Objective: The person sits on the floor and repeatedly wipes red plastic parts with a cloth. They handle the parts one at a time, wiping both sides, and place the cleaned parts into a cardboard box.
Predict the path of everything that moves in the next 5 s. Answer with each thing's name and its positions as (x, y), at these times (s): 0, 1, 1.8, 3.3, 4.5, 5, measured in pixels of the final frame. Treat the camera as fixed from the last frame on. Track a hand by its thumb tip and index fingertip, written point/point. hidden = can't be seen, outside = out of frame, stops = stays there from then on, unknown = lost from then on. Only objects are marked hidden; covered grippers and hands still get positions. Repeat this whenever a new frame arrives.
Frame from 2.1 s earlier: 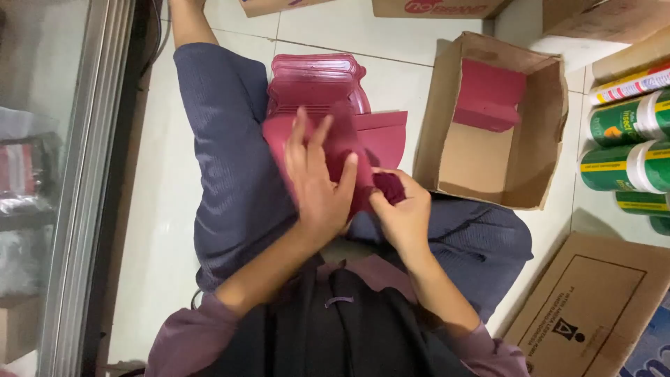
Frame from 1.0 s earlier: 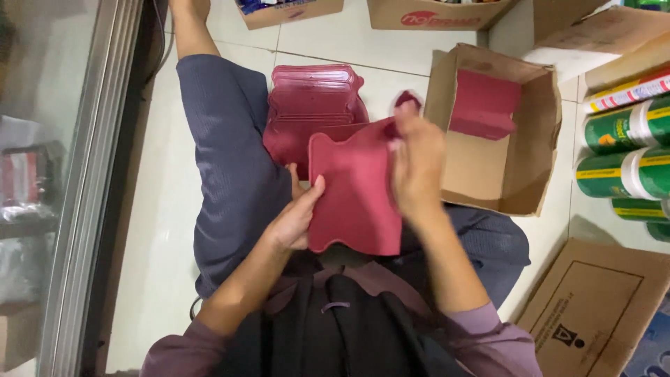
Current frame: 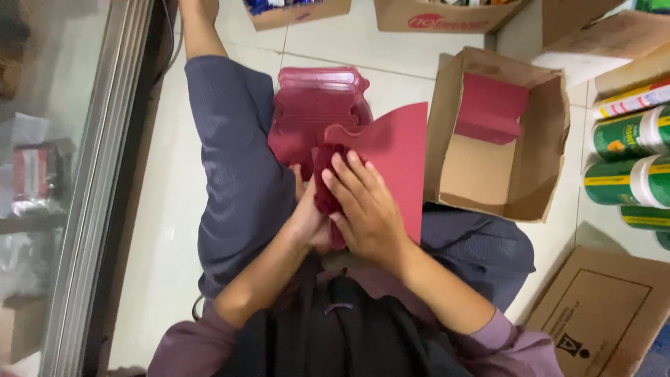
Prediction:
dark red cloth: (329, 176) (388, 153) (425, 203) (364, 158) (332, 163) (363, 171)
red plastic panel: (379, 168) (347, 143) (344, 123) (363, 165) (383, 167) (349, 132)
left hand: (319, 162)/(334, 146) (305, 140)/(352, 141) (317, 146)/(314, 124) (325, 145)/(288, 154) (310, 154)/(330, 144) (292, 123)/(336, 121)
right hand: (328, 212)/(324, 172) (382, 183)/(389, 150) (441, 180)/(427, 170) (363, 170)/(367, 132) (334, 194)/(321, 167) (367, 206)/(352, 180)

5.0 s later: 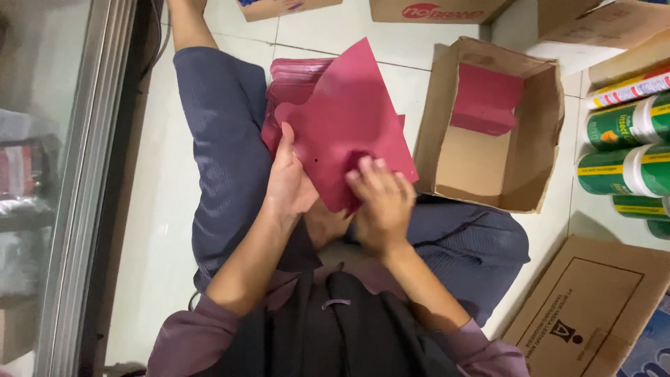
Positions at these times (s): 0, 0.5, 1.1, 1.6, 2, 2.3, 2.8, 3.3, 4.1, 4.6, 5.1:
dark red cloth: (359, 164) (363, 176) (416, 131) (409, 177) (483, 153) (467, 145) (461, 135) (461, 134) (366, 204) (377, 108) (390, 103)
red plastic panel: (345, 126) (339, 121) (354, 146) (415, 104) (510, 105) (487, 98) stops
left hand: (286, 117)/(331, 114) (271, 115)/(319, 107) (311, 144)/(285, 139) (432, 173)/(402, 116) (352, 210)/(365, 166) (343, 204)/(361, 167) (347, 204)/(363, 170) (347, 170)/(350, 163) (360, 146)/(325, 130) (327, 156)/(283, 159) (322, 157)/(296, 161)
right hand: (364, 200)/(348, 174) (366, 187)/(356, 178) (421, 148)/(417, 125) (409, 169)/(419, 179) (495, 125)/(498, 128) (479, 122)/(484, 131) (454, 136)/(473, 117) (440, 125)/(446, 126) (335, 208)/(341, 199) (371, 140)/(374, 103) (383, 139)/(382, 102)

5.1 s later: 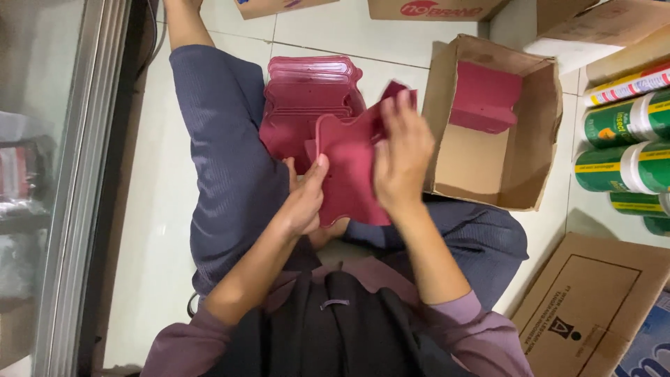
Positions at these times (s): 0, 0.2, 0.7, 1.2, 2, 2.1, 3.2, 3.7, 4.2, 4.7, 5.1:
dark red cloth: (392, 103) (440, 114) (354, 110) (387, 94) (328, 132) (342, 111) (380, 154) (446, 167) (371, 155) (408, 92) (359, 107)
red plastic panel: (358, 165) (343, 158) (368, 155) (358, 171) (350, 148) (353, 158) (300, 116) (372, 125) (355, 136) (354, 148) (367, 159)
left hand: (323, 156)/(296, 160) (311, 143)/(291, 150) (324, 157)/(296, 157) (334, 163)/(299, 157) (309, 132)/(328, 148) (304, 128)/(335, 143) (274, 111)/(312, 111) (312, 143)/(299, 144) (337, 156)/(290, 156) (328, 167)/(336, 155) (339, 196)/(349, 169)
right hand: (384, 139)/(384, 101) (446, 112)/(457, 92) (344, 148)/(351, 108) (376, 132)/(385, 92) (329, 164)/(318, 134) (340, 145)/(333, 112) (376, 188)/(371, 161) (419, 168)/(430, 150) (376, 153)/(369, 131) (392, 125)/(406, 89) (347, 141)/(347, 102)

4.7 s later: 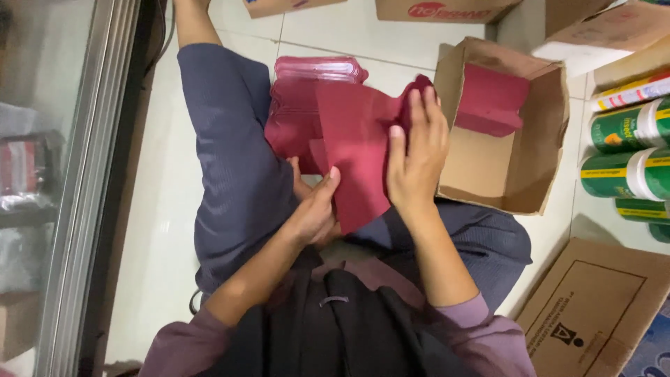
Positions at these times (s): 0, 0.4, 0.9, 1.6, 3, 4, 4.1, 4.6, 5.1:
dark red cloth: (415, 94) (365, 108) (335, 147) (363, 170) (478, 137) (467, 138) (465, 134) (465, 132) (445, 165)
red plastic panel: (361, 149) (374, 158) (366, 129) (339, 113) (497, 96) (492, 97) (492, 97) (491, 94) (491, 102)
left hand: (333, 168)/(341, 156) (343, 197)/(354, 171) (337, 190)/(344, 156) (320, 141)/(343, 137) (346, 208)/(356, 172) (345, 213)/(355, 177) (346, 212)/(356, 177) (344, 202)/(357, 168) (346, 206)/(365, 165)
right hand: (397, 127)/(412, 91) (353, 142)/(354, 103) (333, 173)/(330, 139) (364, 188)/(359, 169) (483, 129)/(498, 132) (471, 130)/(480, 118) (470, 128)/(480, 114) (464, 127)/(482, 105) (448, 156)/(451, 149)

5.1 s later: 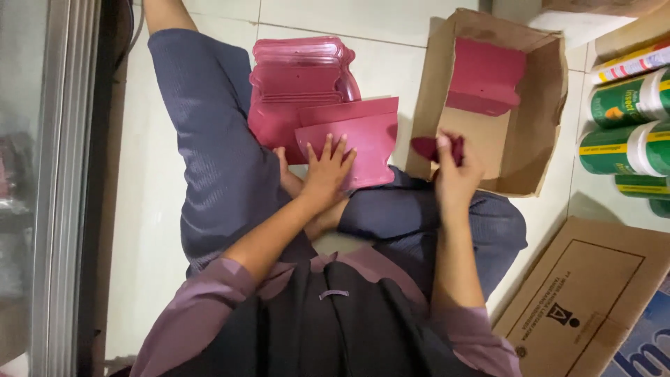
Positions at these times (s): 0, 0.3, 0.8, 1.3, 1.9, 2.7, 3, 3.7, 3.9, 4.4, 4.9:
dark red cloth: (437, 149) (446, 159) (364, 178) (312, 177) (378, 81) (374, 106) (359, 104) (291, 187) (335, 160) (366, 157) (413, 186)
red plastic panel: (350, 151) (351, 145) (319, 170) (339, 129) (343, 169) (359, 163) (342, 179) (349, 170) (331, 167) (318, 153) (308, 144)
left hand: (337, 194)/(355, 151) (343, 178)/(354, 160) (349, 130)/(353, 126) (336, 152)/(288, 120) (330, 175)/(293, 148) (309, 161)/(351, 146) (307, 174)/(324, 154) (289, 139)/(330, 143) (297, 151)/(330, 142) (281, 144)/(312, 141) (255, 137)/(287, 139)
right hand: (439, 139)/(443, 131) (453, 147)/(454, 140) (341, 195)/(343, 174) (310, 183)/(303, 148) (370, 120)/(371, 81) (370, 123)/(369, 91) (350, 158)/(354, 117) (288, 226)/(276, 206) (328, 190)/(317, 169) (366, 187)/(350, 164) (436, 155)/(411, 148)

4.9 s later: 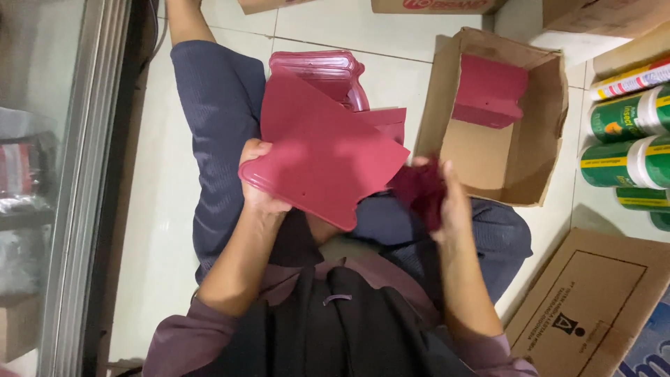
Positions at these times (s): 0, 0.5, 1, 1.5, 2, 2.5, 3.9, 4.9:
dark red cloth: (421, 191) (398, 174) (345, 144) (373, 114) (357, 98) (376, 139) (480, 133) (463, 133)
red plastic panel: (319, 150) (358, 141) (372, 125) (356, 144) (367, 172) (349, 131) (510, 86) (489, 84)
left hand: (270, 141)/(300, 144) (326, 146)/(356, 145) (320, 155)/(288, 155) (327, 179)/(344, 172) (343, 195)/(353, 168) (325, 139)/(295, 140) (353, 190)/(355, 160) (364, 194)/(370, 167)
right hand: (444, 161)/(419, 154) (371, 192)/(376, 183) (329, 186)/(324, 159) (353, 156)/(353, 122) (340, 137)/(336, 101) (358, 166)/(362, 137) (511, 106)/(508, 112) (470, 110)/(481, 95)

